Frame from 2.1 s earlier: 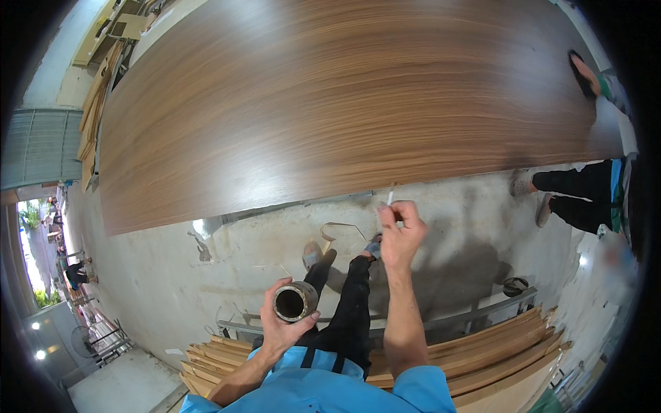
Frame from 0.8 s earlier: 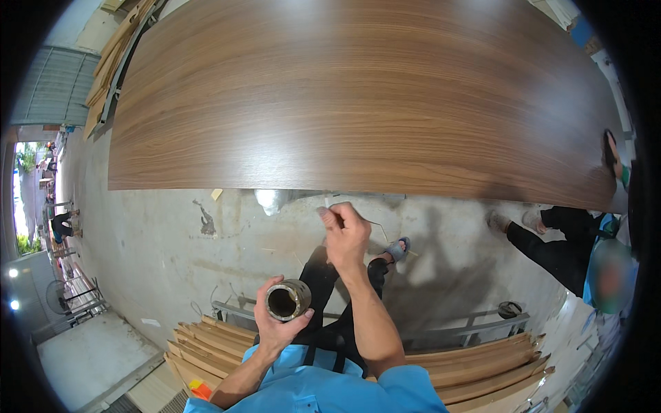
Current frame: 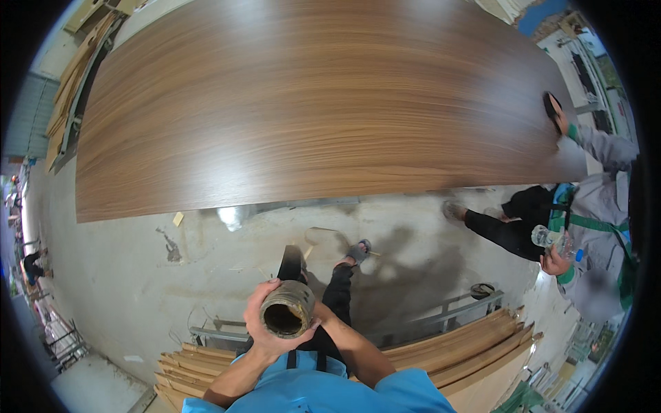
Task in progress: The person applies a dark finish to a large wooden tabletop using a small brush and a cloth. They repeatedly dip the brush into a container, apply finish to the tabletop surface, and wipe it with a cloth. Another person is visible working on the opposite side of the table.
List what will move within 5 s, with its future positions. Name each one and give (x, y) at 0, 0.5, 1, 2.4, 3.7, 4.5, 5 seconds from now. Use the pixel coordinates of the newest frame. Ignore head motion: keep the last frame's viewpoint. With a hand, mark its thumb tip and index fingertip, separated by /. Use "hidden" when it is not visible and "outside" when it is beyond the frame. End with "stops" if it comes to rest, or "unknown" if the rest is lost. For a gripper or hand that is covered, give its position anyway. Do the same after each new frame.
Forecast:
small glass jar of brown finish: (287, 310) (315, 319) (280, 322) (459, 305) (486, 275) (457, 261) (405, 266)
small thin brush: hidden hidden hidden hidden (521, 284) (504, 262) (470, 197)
left hand: (316, 325)/(270, 283) (340, 332)/(300, 294) (314, 329)/(269, 296) (460, 314)/(464, 279) (478, 288)/(496, 249) (465, 279)/(458, 234) (419, 283)/(403, 243)
right hand: (275, 302)/(268, 291) (306, 322)/(299, 296) (356, 190)/(359, 170) (446, 293)/(435, 281) (523, 292)/(530, 287) (504, 268)/(505, 267) (470, 203)/(468, 201)

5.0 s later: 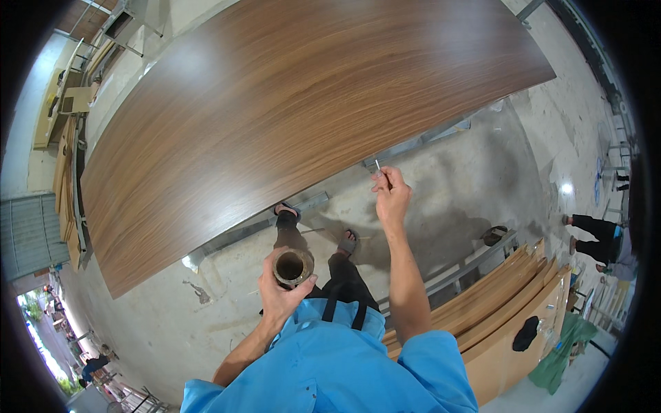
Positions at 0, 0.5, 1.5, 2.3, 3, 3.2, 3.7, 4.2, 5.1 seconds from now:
small thin brush: (379, 168) (372, 170) (371, 168) (391, 160) (399, 154) (402, 150) (398, 153) (391, 157) (367, 169)
right hand: (380, 174)/(378, 173) (375, 174)/(378, 173) (368, 177)/(371, 174) (395, 163)/(395, 162) (400, 157)/(406, 159) (404, 154)/(409, 156) (401, 156)/(408, 160) (388, 163)/(394, 166) (356, 180)/(360, 182)

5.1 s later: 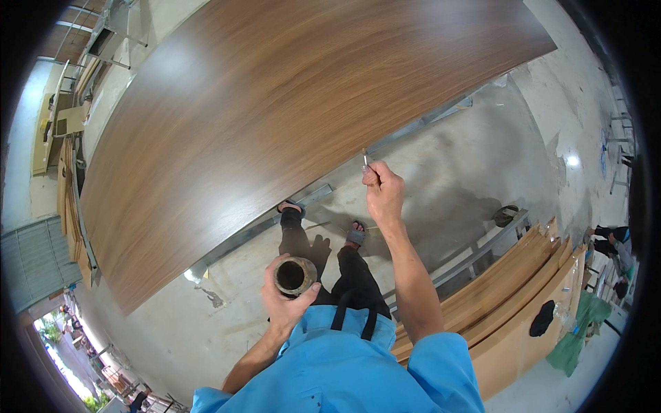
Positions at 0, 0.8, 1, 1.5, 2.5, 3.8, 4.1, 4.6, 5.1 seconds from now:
small glass jar of brown finish: (294, 276) (289, 275) (290, 274) (290, 273) (292, 273) (327, 296) (304, 301) (289, 310) (243, 329)
small thin brush: (366, 161) (370, 158) (416, 132) (393, 147) (375, 154) hidden hidden hidden hidden
black wiping cloth: hidden hidden hidden hidden hidden (433, 109) (357, 141) (230, 236) (308, 165)
left hand: (316, 284)/(284, 255) (312, 283)/(280, 255) (312, 282)/(280, 254) (313, 281)/(280, 254) (314, 282)/(282, 253) (355, 306)/(314, 272) (335, 309)/(289, 279) (322, 315)/(266, 288) (265, 335)/(223, 314)
right hand: (356, 174)/(360, 176) (370, 165)/(375, 165) (407, 141)/(412, 145) (392, 148)/(398, 151) (375, 159)/(387, 162) (425, 116)/(433, 101) (350, 171)/(361, 142) (260, 240)/(244, 232) (321, 177)/(303, 153)

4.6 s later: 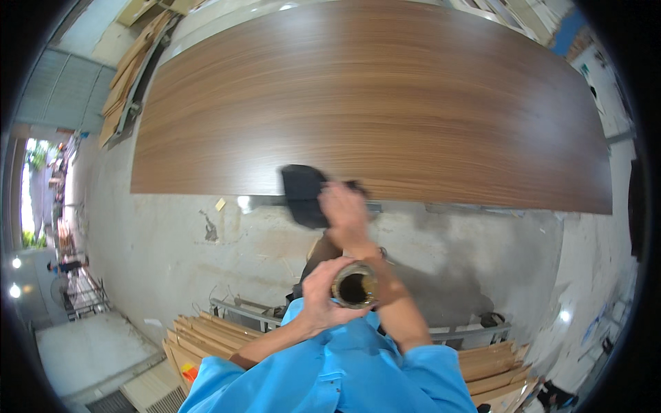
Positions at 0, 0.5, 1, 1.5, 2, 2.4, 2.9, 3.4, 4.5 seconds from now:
small glass jar of brown finish: (354, 286) (286, 280) (169, 253) (159, 234) (180, 206) (206, 212) (184, 202) (164, 195) (169, 190)
small thin brush: hidden hidden hidden hidden hidden (240, 235) (168, 222) (136, 195) (190, 224)
black wiping cloth: (310, 194) (412, 185) (162, 218) (151, 234) hidden hidden hidden hidden hidden
left hand: (373, 303)/(352, 257) (303, 295)/(278, 256) (181, 260)/(161, 235) (172, 240)/(150, 218) (191, 219)/(179, 188) (208, 229)/(212, 196) (182, 217)/(188, 179) (168, 212)/(162, 174) (170, 206)/(174, 171)
right hand: (333, 214)/(325, 199) (414, 200)/(417, 174) (177, 221)/(171, 206) (165, 233)/(161, 229) (197, 212)/(192, 202) (244, 235)/(250, 230) (163, 232)/(165, 229) (136, 206)/(132, 203) (186, 230)/(190, 227)

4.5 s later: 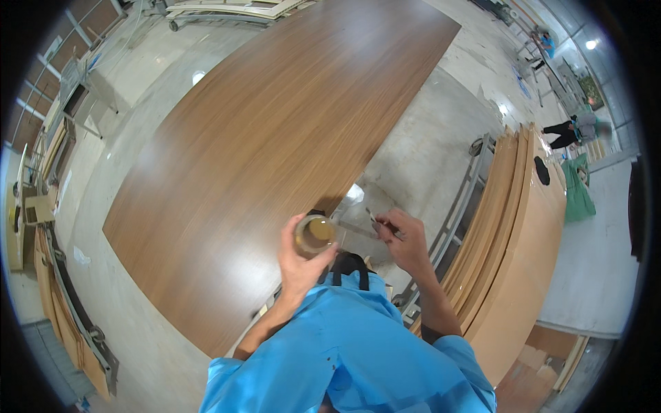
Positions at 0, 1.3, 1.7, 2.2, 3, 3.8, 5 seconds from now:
small glass jar of brown finish: (315, 235) (328, 327) (326, 318) (328, 316) (332, 312) (332, 284) (341, 272)
small thin brush: (374, 219) (341, 217) (345, 207) (336, 216) (350, 195) (359, 248) (358, 192)
left hand: (334, 244)/(302, 215) (346, 319)/(310, 324) (344, 312)/(308, 315) (346, 309)/(309, 313) (350, 306)/(312, 308) (348, 282)/(312, 280) (358, 271)/(322, 265)
right hand: (377, 227)/(376, 220) (345, 220)/(345, 217) (346, 211)/(348, 207) (340, 220)/(339, 216) (353, 199)/(352, 198) (369, 247)/(366, 241) (363, 195)/(362, 192)

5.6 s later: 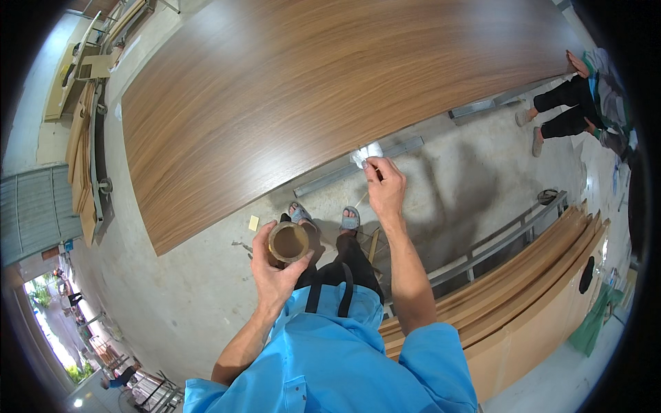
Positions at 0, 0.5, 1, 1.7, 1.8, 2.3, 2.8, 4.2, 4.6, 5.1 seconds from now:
small glass jar of brown finish: (289, 242) (286, 243) (283, 244) (284, 244) (284, 243) (285, 245) (285, 247) (283, 247) (278, 247) (270, 247)
small thin brush: (368, 157) (377, 152) (413, 134) (429, 126) (433, 124) (426, 127) (449, 116) (359, 156) (342, 167) (348, 166)
left hand: (309, 254)/(273, 222) (308, 254)/(270, 223) (305, 254)/(269, 222) (307, 254)/(269, 223) (307, 255)/(269, 223) (308, 255)/(269, 224) (309, 257)/(271, 224) (306, 258)/(268, 225) (302, 258)/(264, 225) (293, 258)/(255, 228)
right hand: (367, 166)/(369, 162) (381, 158)/(384, 155) (413, 143)/(414, 139) (428, 135)/(429, 133) (433, 132)/(433, 130) (425, 135)/(426, 132) (447, 124)/(449, 123) (363, 161)/(368, 161) (344, 171)/(351, 171) (336, 176)/(345, 180)

